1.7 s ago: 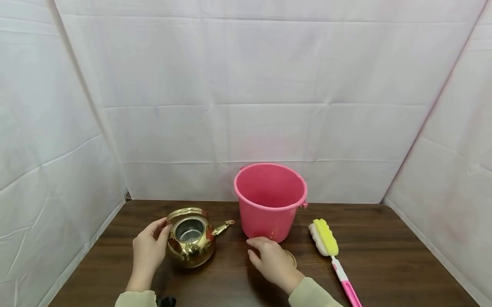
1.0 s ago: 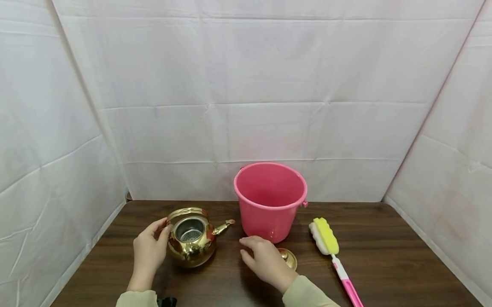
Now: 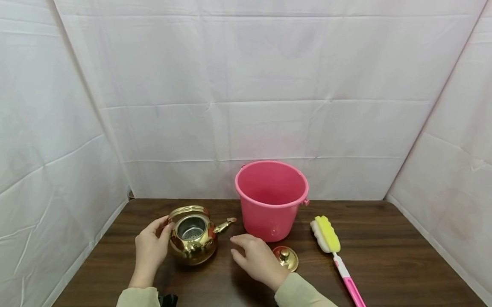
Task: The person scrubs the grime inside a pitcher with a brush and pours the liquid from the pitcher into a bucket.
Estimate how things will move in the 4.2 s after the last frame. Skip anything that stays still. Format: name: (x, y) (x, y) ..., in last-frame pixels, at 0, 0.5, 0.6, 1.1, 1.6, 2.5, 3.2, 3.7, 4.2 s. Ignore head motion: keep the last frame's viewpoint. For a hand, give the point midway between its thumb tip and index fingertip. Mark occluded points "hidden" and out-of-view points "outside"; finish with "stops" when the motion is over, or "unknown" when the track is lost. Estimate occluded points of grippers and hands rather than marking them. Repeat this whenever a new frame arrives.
right hand: (234, 241) (232, 242) (232, 242) (231, 243) (229, 243) (219, 239) (210, 238) (205, 236) (201, 234)

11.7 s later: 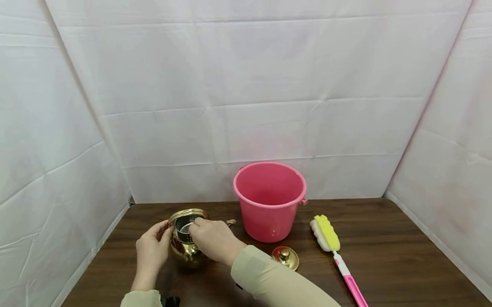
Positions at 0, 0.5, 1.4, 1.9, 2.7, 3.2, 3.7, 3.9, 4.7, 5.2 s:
round metal tea strainer: (188, 227) (191, 227) (191, 231) (192, 232) (195, 235) (198, 237) (202, 237) (205, 237) (211, 237) (217, 237)
right hand: (200, 230) (202, 233) (201, 237) (202, 239) (204, 243) (209, 244) (212, 243) (214, 244) (220, 244) (224, 243)

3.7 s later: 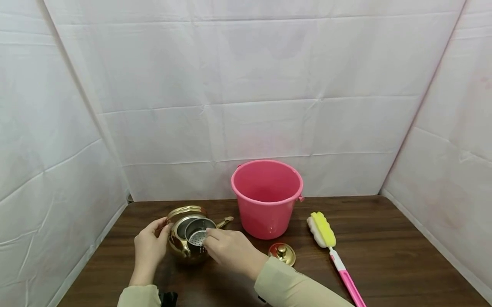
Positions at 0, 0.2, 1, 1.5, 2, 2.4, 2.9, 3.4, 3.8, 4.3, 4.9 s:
round metal tea strainer: (201, 234) (203, 234) (209, 234) (215, 233) (222, 233) (229, 235) (233, 237) (236, 238) (239, 240) (243, 245) (244, 248)
right hand: (210, 240) (212, 240) (218, 240) (222, 240) (230, 239) (238, 242) (240, 244) (243, 245) (246, 248) (250, 253) (252, 255)

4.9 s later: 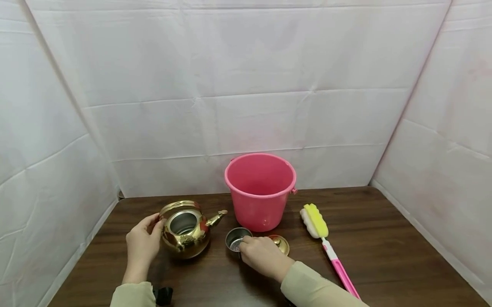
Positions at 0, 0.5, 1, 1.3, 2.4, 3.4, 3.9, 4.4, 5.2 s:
right hand: (246, 248) (248, 250) (247, 249) (243, 241) (269, 224) (281, 226) (286, 228) (291, 231) (302, 232)

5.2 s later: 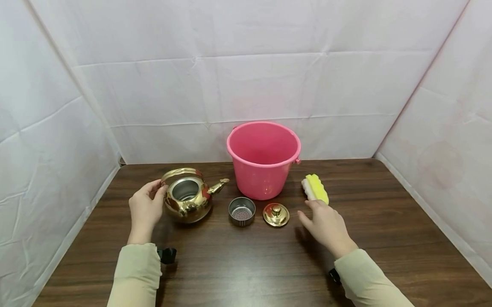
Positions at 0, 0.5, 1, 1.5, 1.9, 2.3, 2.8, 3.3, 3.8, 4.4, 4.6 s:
sponge brush with pink handle: (322, 200) (322, 200) (322, 200) (322, 200) (322, 200) (327, 220) (328, 221) (328, 221) (328, 221) (330, 219) (330, 217)
right hand: (302, 204) (309, 207) (319, 217) (327, 221) (330, 225) (332, 231) (333, 233) stops

